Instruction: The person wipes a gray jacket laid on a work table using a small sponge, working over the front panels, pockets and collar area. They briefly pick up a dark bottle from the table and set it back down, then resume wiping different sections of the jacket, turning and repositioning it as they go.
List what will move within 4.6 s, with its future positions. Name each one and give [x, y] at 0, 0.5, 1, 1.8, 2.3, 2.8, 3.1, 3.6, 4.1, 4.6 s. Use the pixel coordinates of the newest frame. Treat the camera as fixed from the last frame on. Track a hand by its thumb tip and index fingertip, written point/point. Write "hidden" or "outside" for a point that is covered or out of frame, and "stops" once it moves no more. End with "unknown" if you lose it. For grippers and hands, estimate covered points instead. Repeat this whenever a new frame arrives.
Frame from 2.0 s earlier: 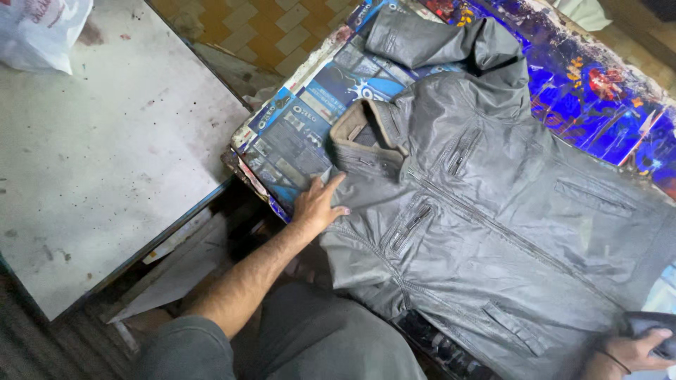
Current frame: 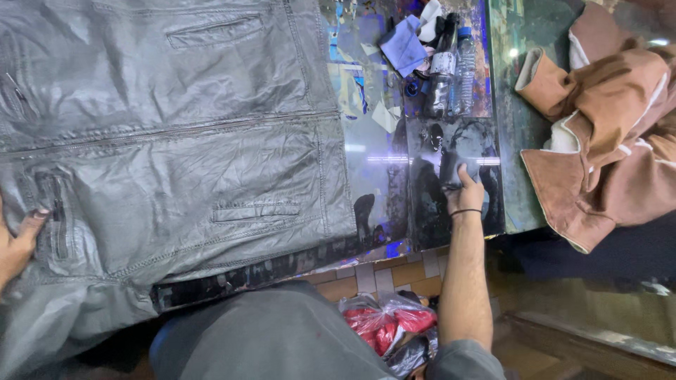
gray leather jacket: [148, 137] [148, 137] [148, 137] [148, 137] [148, 137] [101, 137] [91, 136] [86, 138] [75, 137] [78, 137]
gray cloth-wrapped sponge: [454, 171] [456, 190] [449, 228] [455, 199] [384, 207] [278, 219] [67, 208] [48, 216] outside outside
right hand: [457, 167]/[461, 162] [456, 196]/[458, 186] [444, 226]/[442, 217] [454, 216]/[454, 204] unknown

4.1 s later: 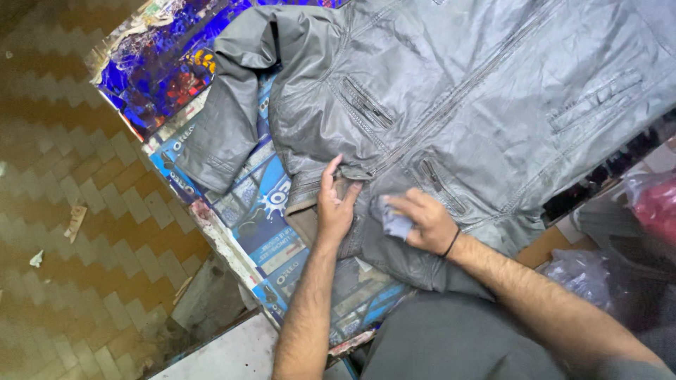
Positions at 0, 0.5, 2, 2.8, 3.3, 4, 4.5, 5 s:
gray leather jacket: [449, 100] [451, 99] [458, 119] [448, 113] [439, 117] [434, 117] [426, 118] [424, 126]
gray cloth-wrapped sponge: [393, 216] [405, 180] [501, 207] [411, 247] [397, 234] [388, 229] [423, 203] [383, 234]
left hand: [361, 183]/[341, 155] [359, 182]/[334, 153] [424, 271]/[408, 246] [400, 274]/[359, 244] [402, 281]/[355, 251] [407, 283]/[343, 259] [370, 268]/[319, 255] [332, 240]/[318, 237]
right hand: [407, 208]/[399, 183] [403, 187]/[407, 170] [504, 205]/[497, 190] [431, 236]/[420, 214] [415, 223]/[407, 202] [398, 240]/[388, 217] [413, 214]/[412, 194] [388, 241]/[376, 222]

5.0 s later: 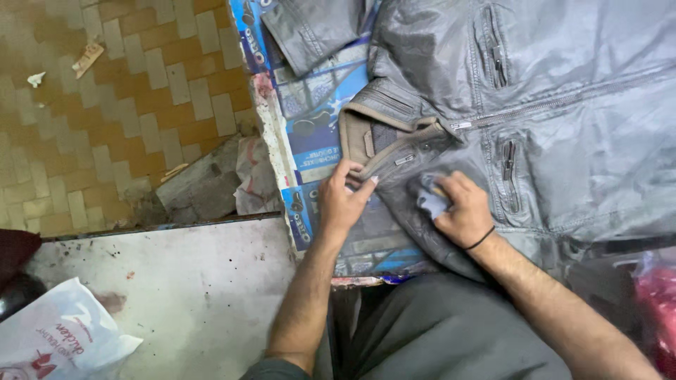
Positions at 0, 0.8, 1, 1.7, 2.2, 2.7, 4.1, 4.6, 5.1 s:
gray leather jacket: [549, 106] [540, 104] [539, 111] [563, 112] [573, 120] [567, 115] [584, 104] stops
gray cloth-wrapped sponge: [432, 196] [434, 220] [423, 221] [520, 185] [489, 242] [498, 240] [487, 258] [535, 240] [511, 247]
left hand: [375, 179]/[362, 170] [373, 163]/[363, 146] [374, 163]/[364, 146] [387, 182]/[360, 168] [475, 245]/[469, 227] [473, 255]/[471, 236] [474, 267]/[485, 251] [477, 268]/[487, 252] [472, 272]/[486, 254]
right hand: [432, 205]/[433, 182] [451, 214]/[407, 207] [445, 208]/[408, 206] [525, 197]/[507, 179] [521, 237]/[493, 220] [495, 250]/[471, 231] [512, 257]/[495, 235] [531, 249]/[510, 224] [544, 243]/[526, 218]

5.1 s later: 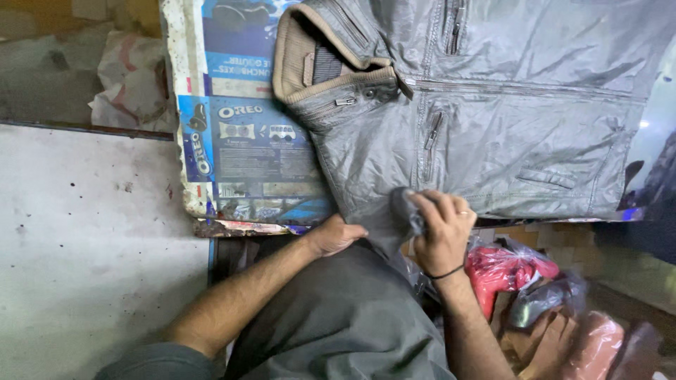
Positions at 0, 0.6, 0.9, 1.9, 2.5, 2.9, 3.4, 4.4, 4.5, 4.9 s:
gray leather jacket: [496, 93] [506, 88] [505, 90] [499, 88] [501, 89] [489, 96] [480, 101] stops
gray cloth-wrapped sponge: [408, 211] [435, 105] [445, 171] [400, 149] [432, 153] [410, 150] [400, 125] [435, 108] [401, 142] [429, 158]
left hand: [366, 232]/[381, 218] [358, 215]/[362, 199] [348, 207]/[313, 167] [344, 201]/[324, 158] [351, 214]/[335, 212] [347, 223]/[344, 227] [344, 224]/[343, 228] [281, 100]/[276, 101] [277, 100]/[273, 101] [274, 100]/[269, 101]
right hand: [433, 211]/[427, 187] [432, 122]/[442, 106] [436, 181]/[443, 162] [403, 171]/[407, 154] [427, 157]/[444, 150] [394, 174]/[399, 155] [378, 149]/[384, 128] [405, 138]/[408, 111] [400, 157]/[398, 128] [398, 187]/[399, 157]

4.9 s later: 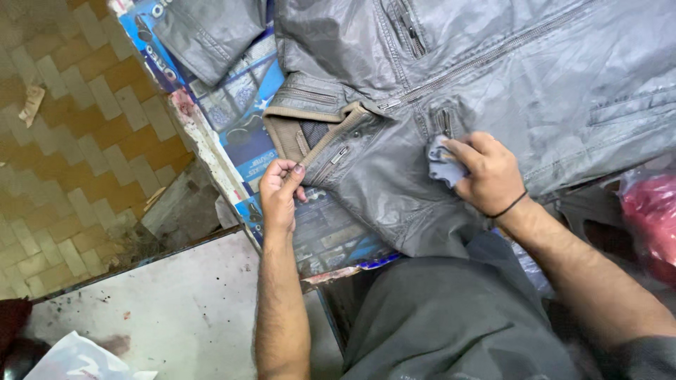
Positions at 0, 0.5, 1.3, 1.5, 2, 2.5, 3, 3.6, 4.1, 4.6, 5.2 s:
gray leather jacket: [486, 61] [491, 58] [529, 23] [529, 23] [529, 23] [529, 23] [529, 23] outside [612, 6] [469, 228] [350, 77]
gray cloth-wrapped sponge: [445, 161] [396, 224] outside outside outside outside outside stops
left hand: [299, 167]/[297, 169] [295, 173]/[278, 164] [351, 229]/[329, 222] [344, 226]/[325, 221] [332, 222]/[313, 220] [337, 233]/[317, 230] [351, 214]/[343, 213] [416, 129]/[430, 98] [478, 78]/outside unknown
right hand: [445, 189]/[429, 162] [414, 207]/[394, 180] outside outside outside outside outside [510, 180]/[486, 178] [435, 111]/[413, 124] [549, 32]/[515, 44] outside

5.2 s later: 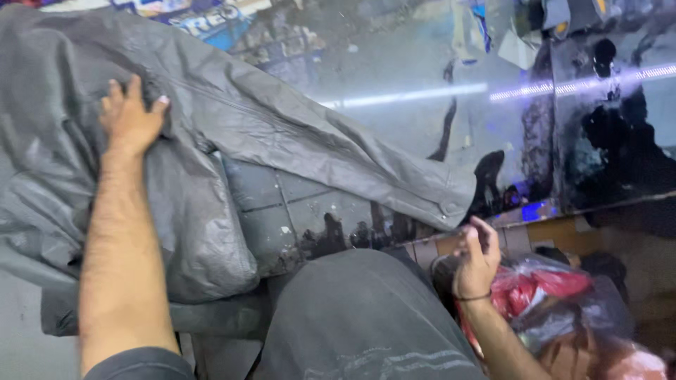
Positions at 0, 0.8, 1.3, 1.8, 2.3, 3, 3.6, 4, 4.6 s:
gray leather jacket: [148, 148] [157, 161] [169, 153] [147, 162] [182, 135] [147, 145] [162, 148] [188, 144] [188, 144]
gray cloth-wrapped sponge: [573, 15] [573, 15] [573, 15] [573, 15] [573, 15] [573, 15] [573, 15] [573, 15] [562, 1]
left hand: [170, 99]/[136, 71] [175, 105]/[171, 83] [161, 81]/[154, 55] [107, 83]/[98, 73] [173, 15]/[168, 2] [319, 130]/[327, 87] [385, 159]/[399, 119] [426, 163]/[424, 118] [436, 169]/[434, 122]
right hand: [472, 228]/[466, 219] [469, 213]/[473, 183] [443, 196]/[467, 178] [438, 211]/[452, 185] [481, 164]/[504, 146] [488, 159]/[499, 150] [403, 167]/[429, 125] [540, 103]/[559, 82] [545, 20]/outside

